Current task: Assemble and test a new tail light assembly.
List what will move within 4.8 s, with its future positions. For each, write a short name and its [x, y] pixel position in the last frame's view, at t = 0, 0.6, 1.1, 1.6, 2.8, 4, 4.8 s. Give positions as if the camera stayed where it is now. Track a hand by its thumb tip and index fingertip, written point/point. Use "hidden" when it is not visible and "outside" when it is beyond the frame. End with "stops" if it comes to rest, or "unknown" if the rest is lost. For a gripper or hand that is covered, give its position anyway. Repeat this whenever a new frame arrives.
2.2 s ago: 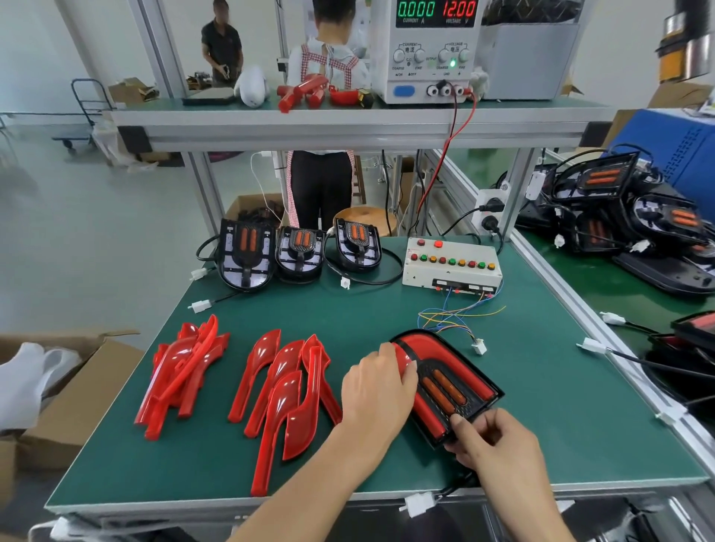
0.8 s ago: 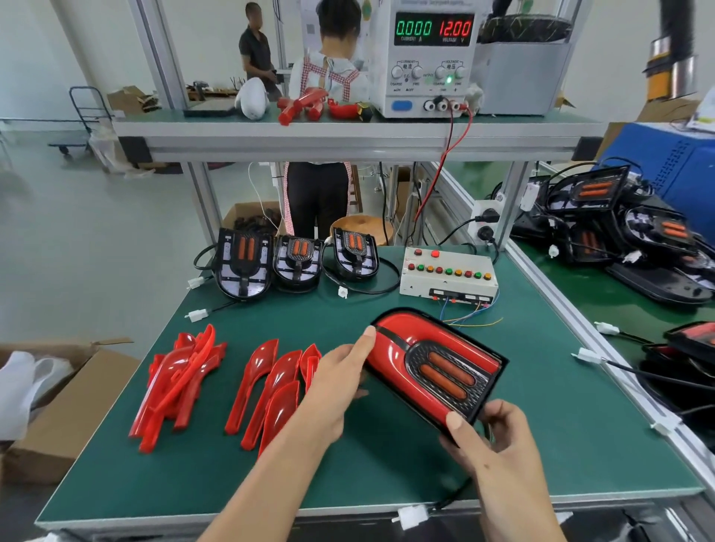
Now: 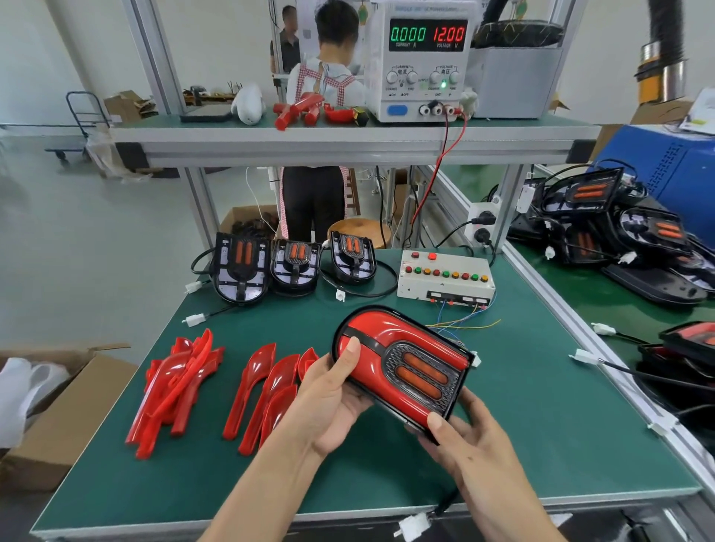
red and black tail light with cable: [404, 367] [403, 365] [405, 368] [415, 371] [429, 388] stops
left hand: [361, 343]/[376, 348] [360, 338]/[377, 341] [389, 374]/[388, 362] [398, 377]/[392, 360] [388, 368]/[399, 372] [367, 359]/[403, 373] [370, 361]/[396, 354]
right hand: [427, 421]/[442, 387] [422, 417]/[428, 382] [418, 425]/[427, 389] [421, 426]/[436, 388] [414, 327]/[425, 326] [458, 348]/[438, 360] [467, 357]/[446, 342]

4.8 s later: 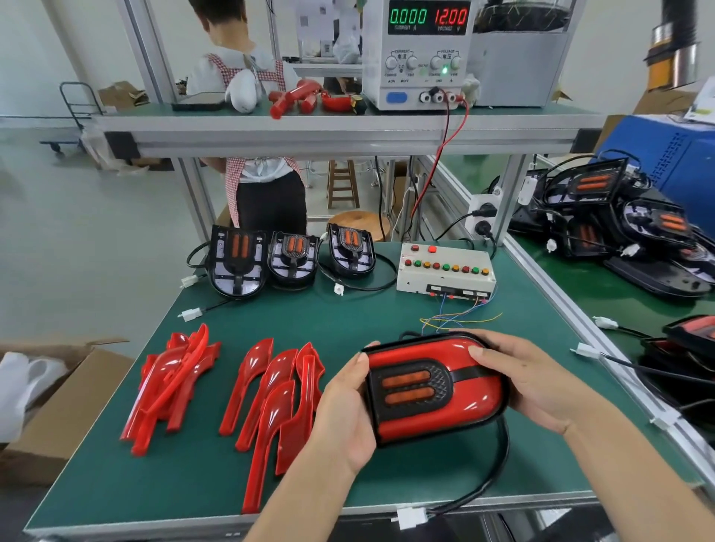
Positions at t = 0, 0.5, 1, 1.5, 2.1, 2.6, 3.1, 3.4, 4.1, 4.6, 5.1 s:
red and black tail light with cable: [433, 388] [440, 393] [437, 399] [442, 402] [476, 432] [441, 407] [430, 407] stops
coloured test wires with white connector: [452, 318] [452, 318] [452, 318] [452, 318] [452, 318] [452, 318] [452, 318] [452, 318] [490, 330] [488, 329] [484, 318]
left hand: [368, 357]/[395, 349] [373, 359]/[395, 353] [385, 357]/[394, 355] [386, 365]/[396, 366] [455, 414]/[446, 429] [416, 389]/[398, 421] [423, 377]/[393, 361] [455, 361]/[460, 389] [488, 306]/[476, 342] [478, 347]/[481, 348] [482, 341]/[489, 338]
right hand: [468, 352]/[447, 337] [468, 347]/[452, 339] [452, 354]/[442, 357] [482, 337]/[461, 350] [503, 389]/[497, 371] [566, 470]/[584, 480] [574, 343]/[577, 344] [563, 352]/[559, 353] [498, 354]/[504, 361] [506, 350]/[511, 369] [499, 346]/[503, 361]

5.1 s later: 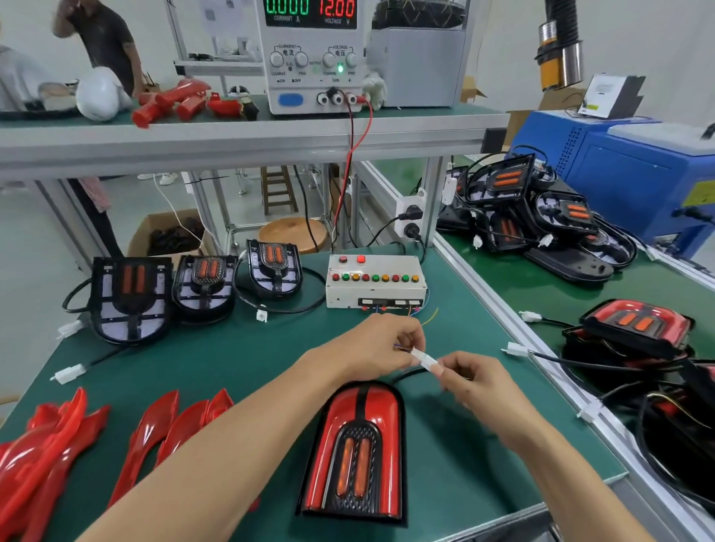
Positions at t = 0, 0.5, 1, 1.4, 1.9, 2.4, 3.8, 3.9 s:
red and black tail light with cable: [357, 450] [357, 450] [357, 450] [357, 450] [357, 450] [357, 450] [375, 429] [375, 428]
coloured test wires with white connector: [407, 345] [412, 349] [412, 348] [408, 346] [381, 348] stops
left hand: [413, 361]/[420, 357] [414, 375]/[423, 348] [413, 373]/[401, 369] [406, 374]/[400, 366] [340, 307]/[337, 316] [325, 300]/[328, 298] [339, 300]/[351, 270] [337, 301]/[350, 273]
right hand: [431, 365]/[436, 380] [430, 364]/[437, 379] [428, 377]/[440, 393] [421, 377]/[427, 394] [424, 410]/[433, 405] [405, 446]/[400, 456] [411, 430]/[392, 428] [411, 429]/[392, 429]

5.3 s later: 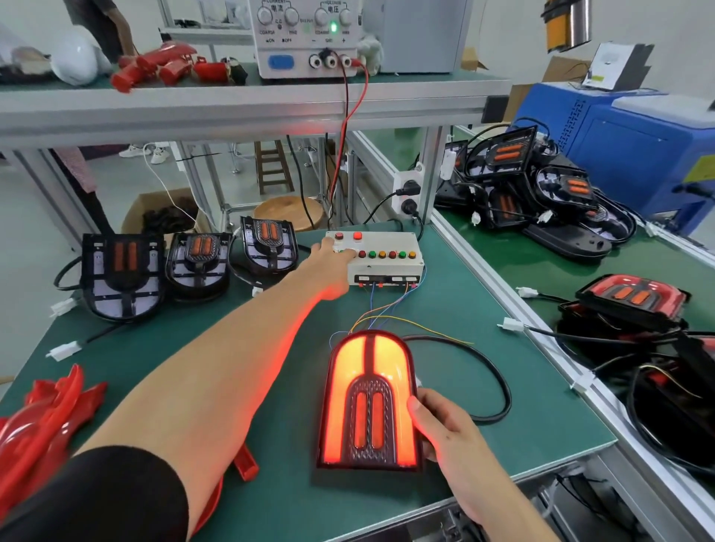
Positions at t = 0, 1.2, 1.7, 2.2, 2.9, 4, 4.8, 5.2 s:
red and black tail light with cable: [370, 400] [371, 401] [372, 401] [357, 424] [352, 428] [353, 414] stops
coloured test wires with white connector: [375, 318] [375, 318] [375, 318] [375, 324] [426, 326] [384, 326] stops
left hand: [336, 280]/[351, 249] [371, 274]/[399, 248] [374, 272]/[402, 249] [390, 301]/[389, 308] [452, 301]/[452, 305] [381, 282]/[403, 250] [374, 276]/[400, 247] [372, 279]/[403, 249]
right hand: [408, 401]/[389, 404] [410, 397]/[389, 399] [410, 392]/[391, 397] [394, 404]/[377, 414] [386, 402]/[368, 415] [388, 403]/[368, 407] [392, 411]/[372, 413] [393, 407]/[374, 411]

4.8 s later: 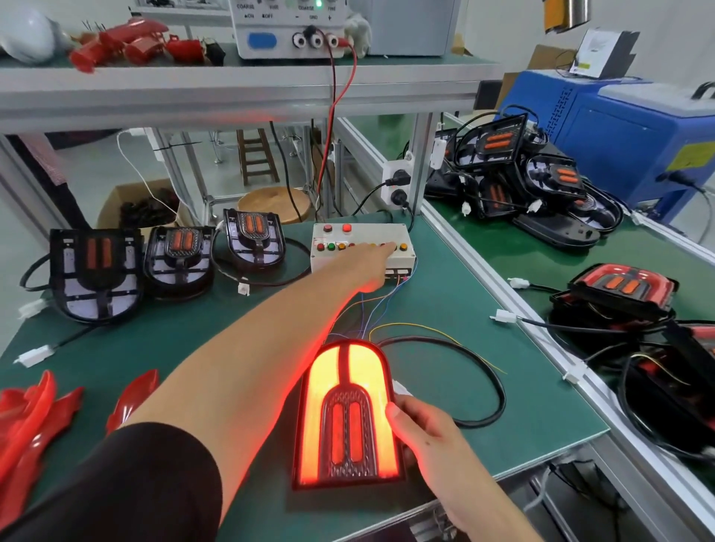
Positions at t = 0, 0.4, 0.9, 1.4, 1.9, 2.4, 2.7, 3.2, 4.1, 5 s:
red and black tail light with cable: [347, 415] [349, 414] [349, 414] [342, 420] [342, 428] [342, 428] [342, 428] [342, 428] [343, 419] [354, 420]
coloured test wires with white connector: [374, 324] [374, 324] [374, 324] [374, 324] [374, 324] [412, 335] [414, 330] [415, 337] [385, 330] [385, 330]
left hand: [365, 269]/[391, 239] [363, 272]/[394, 241] [376, 274]/[397, 244] [355, 332]/[363, 333] [379, 353]/[391, 345] [422, 348]/[417, 342] [421, 348]/[413, 343] [412, 348]/[414, 342] [316, 383]/[280, 413] [322, 401]/[309, 420]
right hand: [387, 409]/[367, 412] [388, 406]/[369, 410] [387, 407]/[365, 408] [379, 397]/[376, 440] [416, 389]/[425, 395] [423, 351]/[446, 368] [423, 345]/[443, 373] [441, 359]/[448, 388] [421, 404]/[426, 436] [444, 393]/[467, 408]

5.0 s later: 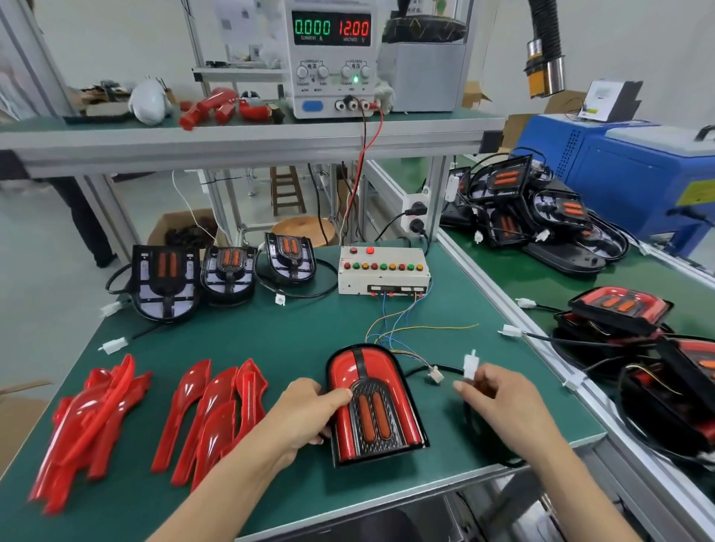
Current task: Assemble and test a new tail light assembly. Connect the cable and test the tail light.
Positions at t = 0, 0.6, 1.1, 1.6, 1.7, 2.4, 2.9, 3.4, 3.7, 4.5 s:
red and black tail light with cable: [374, 403] [391, 409] [424, 410] [498, 367] [547, 369] outside outside outside outside hidden
left hand: [348, 389]/[336, 406] [362, 397]/[363, 409] [395, 389]/[394, 403] [481, 336]/[460, 332] [534, 338]/[513, 329] [631, 392]/[634, 395] [576, 397]/[581, 386] [522, 395]/[533, 388] [449, 371]/[467, 362] [148, 286]/[118, 295]
right hand: [451, 388]/[471, 401] [485, 394]/[490, 411] [455, 397]/[422, 390] [511, 363]/[517, 347] [548, 364]/[543, 354] outside outside outside [644, 372]/[641, 381] [294, 360]/[289, 368]

